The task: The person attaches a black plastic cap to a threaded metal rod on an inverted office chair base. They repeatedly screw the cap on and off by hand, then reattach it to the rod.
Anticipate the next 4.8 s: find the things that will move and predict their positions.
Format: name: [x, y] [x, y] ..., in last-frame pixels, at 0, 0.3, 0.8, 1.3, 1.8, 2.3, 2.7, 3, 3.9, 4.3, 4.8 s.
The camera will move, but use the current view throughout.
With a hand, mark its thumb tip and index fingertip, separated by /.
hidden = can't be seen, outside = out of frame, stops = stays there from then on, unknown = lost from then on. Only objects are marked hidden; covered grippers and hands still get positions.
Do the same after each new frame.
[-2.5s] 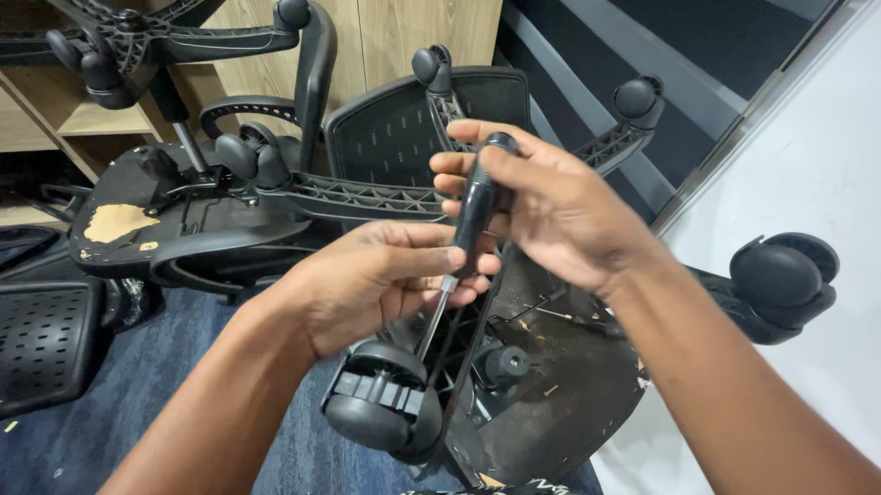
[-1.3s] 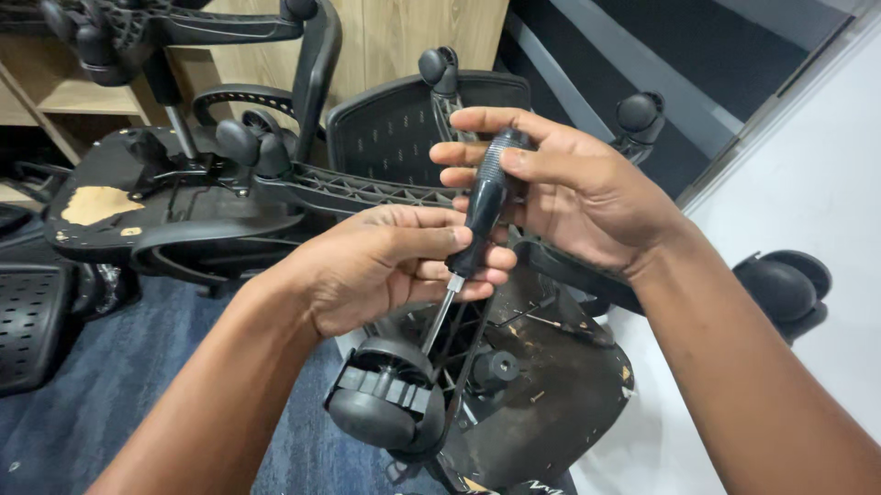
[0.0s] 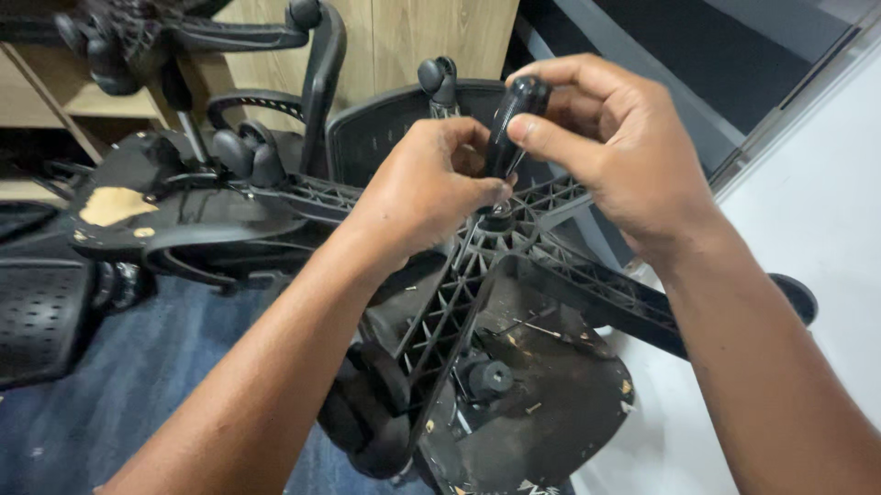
black-handled screwdriver: [501, 158] [504, 158] [470, 180] [448, 176] [458, 166] [463, 172] [466, 176] [451, 184] [464, 173] [471, 164] [493, 170]
left hand: [509, 192]/[502, 163] [504, 197]/[499, 173] [471, 224]/[446, 195] [449, 218]/[449, 194] [455, 194]/[443, 172] [466, 206]/[457, 180] [466, 196]/[442, 161] [471, 205]/[434, 176] [478, 186]/[449, 153] [475, 180]/[445, 159] [492, 188]/[457, 167]
right hand: [515, 133]/[509, 89] [528, 139]/[520, 100] [472, 153]/[483, 124] [467, 140]/[446, 95] [485, 129]/[460, 103] [486, 141]/[469, 106] [451, 138]/[458, 104] [450, 149]/[454, 108] [464, 144]/[466, 111] [493, 147]/[476, 115] [499, 156]/[475, 121]

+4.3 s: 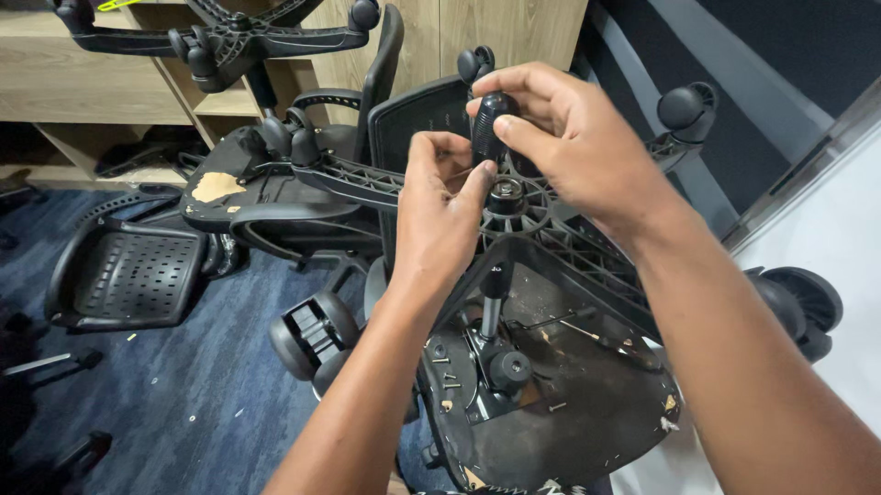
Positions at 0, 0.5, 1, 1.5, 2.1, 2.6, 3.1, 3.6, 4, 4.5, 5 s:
black-handled screwdriver: [485, 148] [506, 154] [501, 154] [504, 160] [494, 165] [505, 167] [493, 176] [498, 159] [497, 164] [492, 173] [495, 174]
left hand: [491, 165]/[466, 146] [509, 173]/[478, 154] [507, 179]/[471, 150] [506, 189]/[488, 159] [500, 188]/[472, 168] [520, 191]/[470, 161] [510, 194]/[481, 173] [497, 182]/[477, 163] [504, 188]/[482, 164] [508, 189]/[480, 164] [514, 187]/[487, 172]
right hand: [499, 130]/[485, 101] [504, 139]/[487, 108] [493, 121]/[488, 103] [494, 112]/[494, 103] [479, 131]/[531, 125] [498, 122]/[530, 123] [489, 146]/[482, 109] [520, 145]/[499, 103] [497, 149]/[490, 91] [480, 142]/[509, 106] [478, 133]/[515, 105]

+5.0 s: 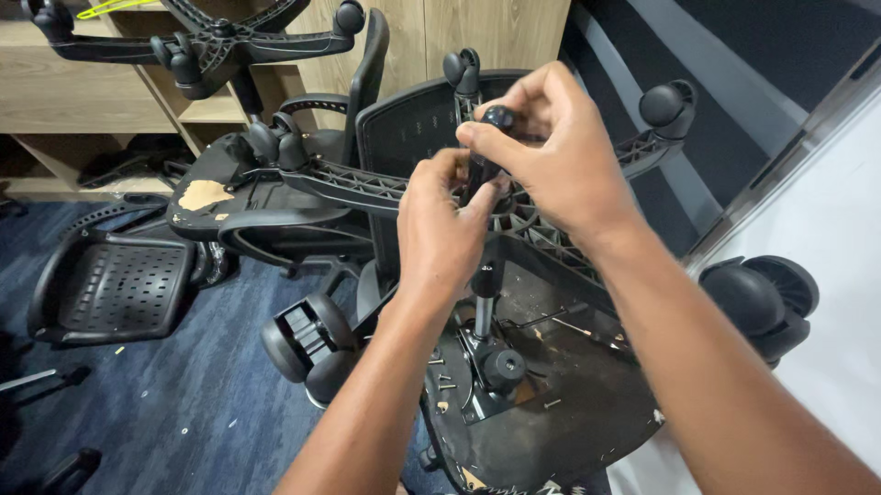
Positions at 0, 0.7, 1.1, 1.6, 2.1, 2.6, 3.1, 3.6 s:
black-handled screwdriver: [482, 169] [489, 164] [487, 166] [488, 166] [490, 163] [483, 147] [488, 151] [492, 154]
left hand: [501, 182]/[475, 168] [496, 186]/[473, 173] [499, 186]/[474, 160] [510, 184]/[475, 161] [507, 189]/[478, 164] [482, 173]/[469, 154] [486, 179]/[469, 155] [484, 185]/[472, 166]
right hand: [464, 129]/[500, 101] [484, 141]/[494, 101] [473, 123]/[514, 116] [479, 121]/[510, 110] [491, 112]/[486, 96] [499, 114]/[481, 87] [507, 109]/[495, 87] [498, 102]/[501, 73]

